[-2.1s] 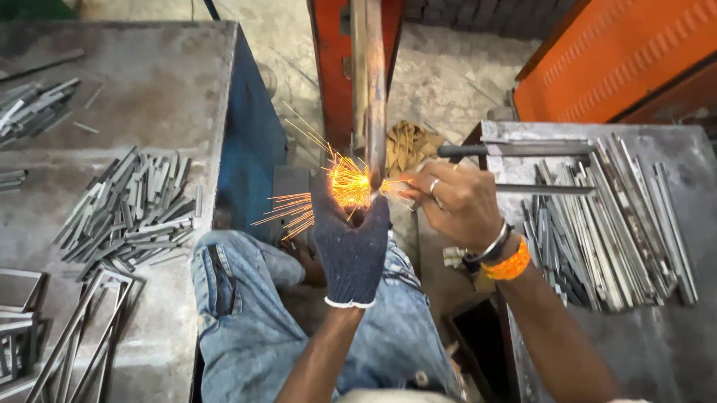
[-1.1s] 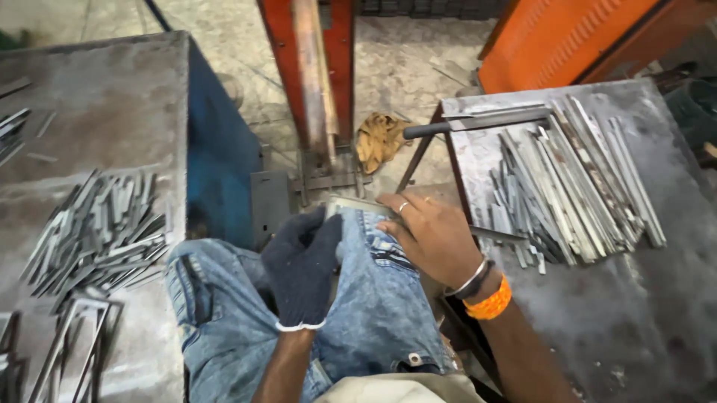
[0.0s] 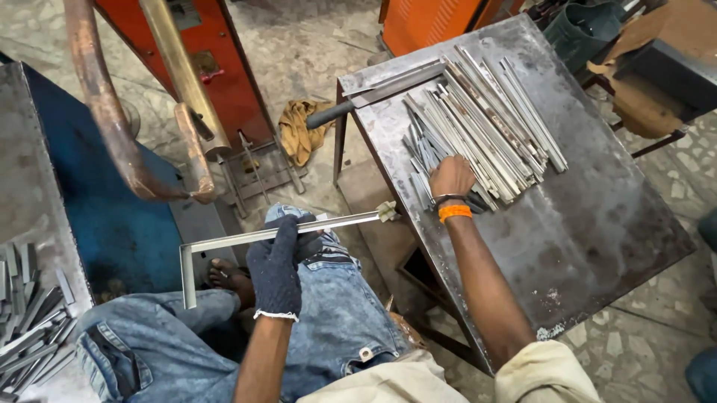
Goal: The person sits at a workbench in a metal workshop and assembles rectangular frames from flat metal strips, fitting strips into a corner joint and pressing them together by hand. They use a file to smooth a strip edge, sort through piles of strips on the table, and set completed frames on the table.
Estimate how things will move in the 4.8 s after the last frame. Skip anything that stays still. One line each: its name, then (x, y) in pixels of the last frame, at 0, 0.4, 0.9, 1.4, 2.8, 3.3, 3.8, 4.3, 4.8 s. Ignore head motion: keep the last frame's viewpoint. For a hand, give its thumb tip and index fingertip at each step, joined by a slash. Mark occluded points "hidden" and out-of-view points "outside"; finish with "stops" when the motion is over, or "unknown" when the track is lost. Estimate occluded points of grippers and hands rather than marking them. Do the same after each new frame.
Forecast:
welded metal strip frame: (280, 232) (274, 233) (241, 242) (100, 291) (68, 272) (84, 278) (97, 283) (191, 285) (280, 276)
short metal strip: hidden hidden (402, 201) (249, 226) (232, 217) hidden hidden hidden hidden
left hand: (290, 222)/(302, 220) (284, 224)/(294, 219) (253, 232)/(262, 222) (96, 281)/(110, 270) (64, 262)/(99, 249) (227, 271)/(221, 256) (140, 288)/(141, 276) (175, 260)/(194, 250) (265, 241)/(278, 238)
right hand: (433, 171)/(442, 170) (453, 167)/(459, 169) (399, 190)/(404, 165) (250, 238)/(242, 199) (233, 226)/(241, 163) (338, 197)/(344, 198) (449, 142)/(453, 142) (462, 133)/(464, 133) (445, 139)/(447, 137)

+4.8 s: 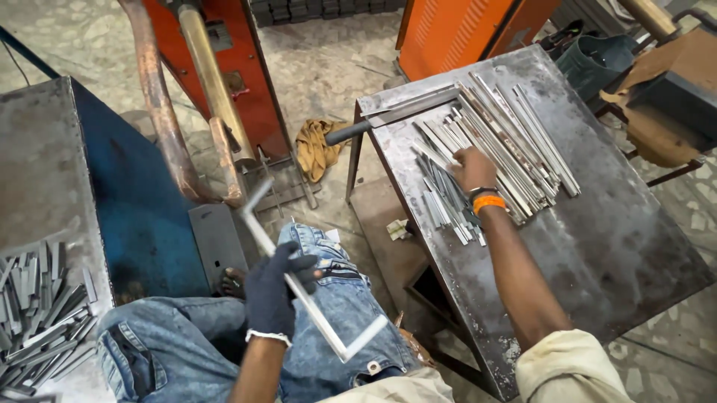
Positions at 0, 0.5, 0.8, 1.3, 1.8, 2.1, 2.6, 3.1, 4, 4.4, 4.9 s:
welded metal strip frame: (294, 282) (346, 258) (349, 252) (338, 251) (334, 253) (337, 252) (340, 251) (342, 253) (369, 256) (355, 259) (274, 327)
long metal strip: hidden (472, 160) (489, 146) (503, 132) (482, 153) (479, 168) hidden hidden hidden hidden hidden
long metal strip: hidden hidden hidden hidden hidden hidden hidden hidden hidden (489, 164) (361, 274)
left hand: (282, 247)/(293, 246) (342, 222)/(353, 221) (348, 214)/(356, 215) (334, 215)/(334, 200) (332, 219)/(333, 205) (337, 219)/(337, 206) (342, 218)/(341, 205) (343, 219)/(344, 208) (372, 222)/(371, 210) (357, 223)/(352, 208) (269, 288)/(244, 247)
right hand: (456, 159)/(459, 157) (474, 156)/(476, 154) (488, 148)/(491, 148) (507, 128)/(509, 133) (483, 153)/(487, 153) (492, 150)/(495, 152) (458, 176)/(468, 173) (480, 172)/(482, 172) (462, 177)/(466, 177) (489, 161)/(499, 161) (346, 261)/(345, 219)

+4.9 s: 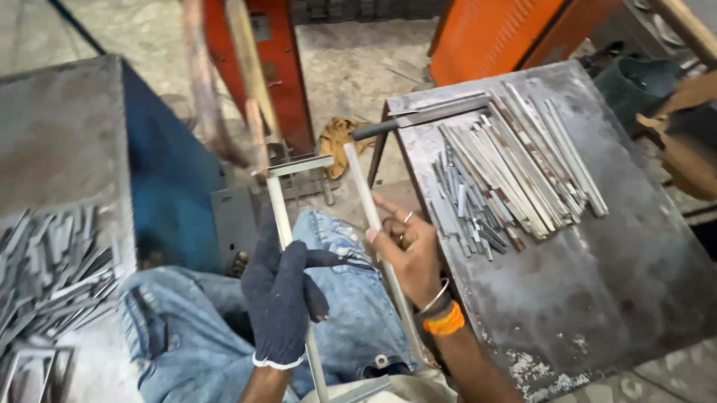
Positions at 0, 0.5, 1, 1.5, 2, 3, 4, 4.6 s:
welded metal strip frame: (298, 285) (288, 285) (273, 288) (273, 284) (333, 243) (373, 160) (377, 165) (294, 255)
long metal strip: (383, 252) (321, 262) (305, 266) (308, 265) hidden hidden hidden hidden
left hand: (298, 248)/(279, 209) (249, 251)/(231, 214) (233, 252)/(222, 215) (237, 251)/(227, 217) (275, 264)/(259, 234) (278, 170)/(266, 159) (282, 179)/(277, 166) (322, 223)/(310, 204)
right hand: (370, 237)/(373, 198) (308, 249)/(309, 204) (293, 252)/(293, 206) (295, 251)/(294, 206) (308, 196)/(308, 174) (307, 157)/(291, 142) (324, 163)/(307, 151) (245, 246)/(210, 230)

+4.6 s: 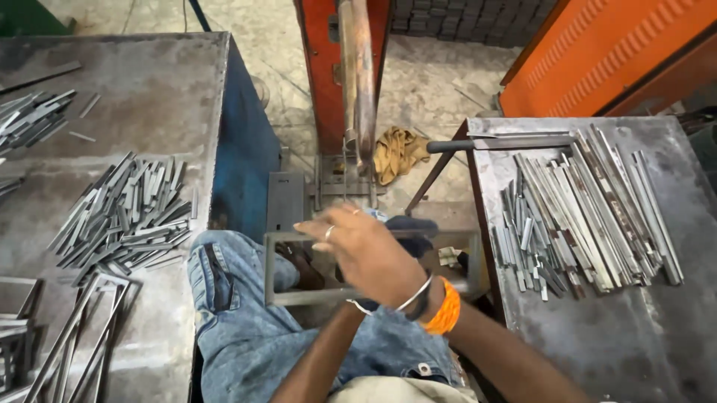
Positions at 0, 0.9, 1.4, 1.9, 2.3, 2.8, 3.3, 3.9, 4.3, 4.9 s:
welded metal strip frame: (370, 266) (255, 230) (248, 231) (246, 234) (247, 237) (246, 235) (254, 229) (258, 245) (215, 254) (88, 334)
left hand: (400, 240)/(390, 218) (235, 165)/(269, 209) (231, 162)/(263, 210) (234, 172)/(263, 215) (238, 175)/(264, 214) (238, 167)/(266, 210) (241, 159)/(271, 206) (245, 163)/(271, 211) (206, 178)/(239, 225) (75, 327)/(71, 342)
right hand: (327, 248)/(298, 226) (369, 203)/(379, 178) (366, 197)/(376, 177) (360, 197)/(376, 182) (362, 195)/(374, 185) (366, 194)/(378, 183) (367, 192)/(378, 178) (365, 203)/(389, 206) (340, 209)/(357, 213) (285, 275)/(294, 273)

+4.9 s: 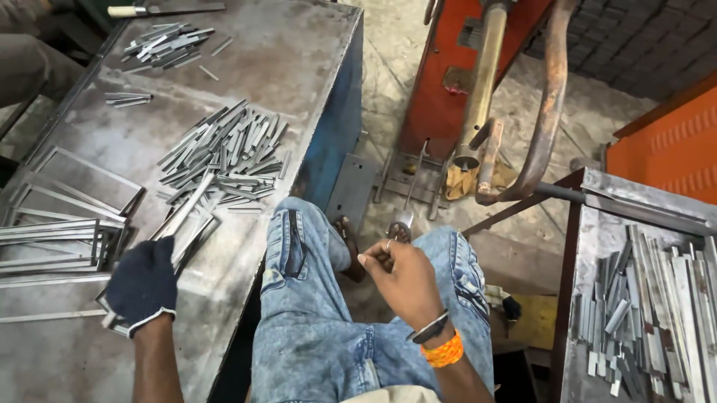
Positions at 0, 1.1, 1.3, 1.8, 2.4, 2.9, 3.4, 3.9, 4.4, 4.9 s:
welded metal strip frame: (168, 246) (149, 248) stops
short metal strip: hidden hidden hidden (323, 143) (437, 230) (489, 270) (535, 276) (537, 284) (548, 294) (556, 297)
long metal strip: hidden hidden hidden hidden hidden hidden hidden hidden (681, 313) outside
left hand: (168, 239)/(160, 250) (291, 159)/(291, 162) (294, 160)/(294, 163) (326, 147)/(318, 145) (442, 227)/(442, 218) (503, 249)/(499, 259) (546, 275)/(538, 253) (549, 284)/(541, 261) (563, 294)/(557, 270) (569, 299)/(564, 273)
right hand: (363, 259)/(370, 259) (386, 253)/(392, 253) (384, 253)/(389, 254) (393, 252)/(397, 252) (435, 244)/(441, 236) (601, 295)/(602, 294) (652, 296)/(662, 303) (670, 304)/(667, 300) (668, 296)/(669, 301) outside

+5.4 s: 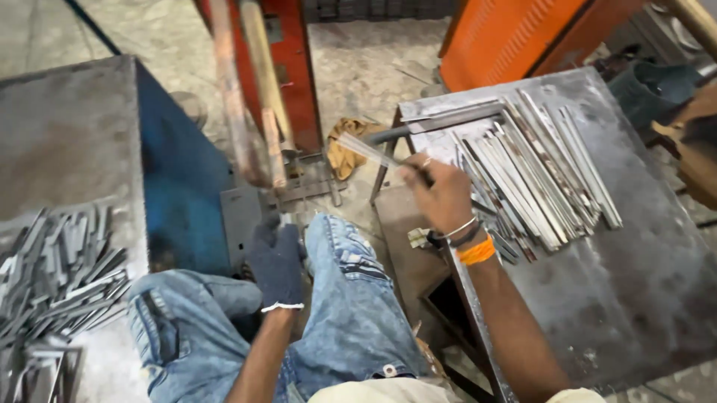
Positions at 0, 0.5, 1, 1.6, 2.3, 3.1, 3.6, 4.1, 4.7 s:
short metal strip: (288, 227) (267, 202) (268, 199) (273, 197) (273, 194) (270, 187) (204, 254) (172, 282) (193, 268)
long metal strip: (414, 175) (373, 179) (372, 176) (385, 167) (378, 169) (378, 165) (319, 223) (277, 244) (292, 225)
left hand: (296, 228)/(291, 216) (270, 213)/(260, 190) (272, 205)/(261, 187) (275, 200)/(266, 187) (273, 199)/(264, 184) (278, 193)/(260, 173) (249, 251)/(270, 232) (329, 237)/(331, 228) (342, 212)/(347, 211)
right hand: (400, 171)/(407, 166) (335, 187)/(346, 179) (311, 191)/(314, 174) (321, 186)/(318, 171) (317, 185)/(316, 168) (318, 179)/(321, 162) (321, 226)/(325, 221) (356, 237)/(353, 233) (478, 200)/(482, 201)

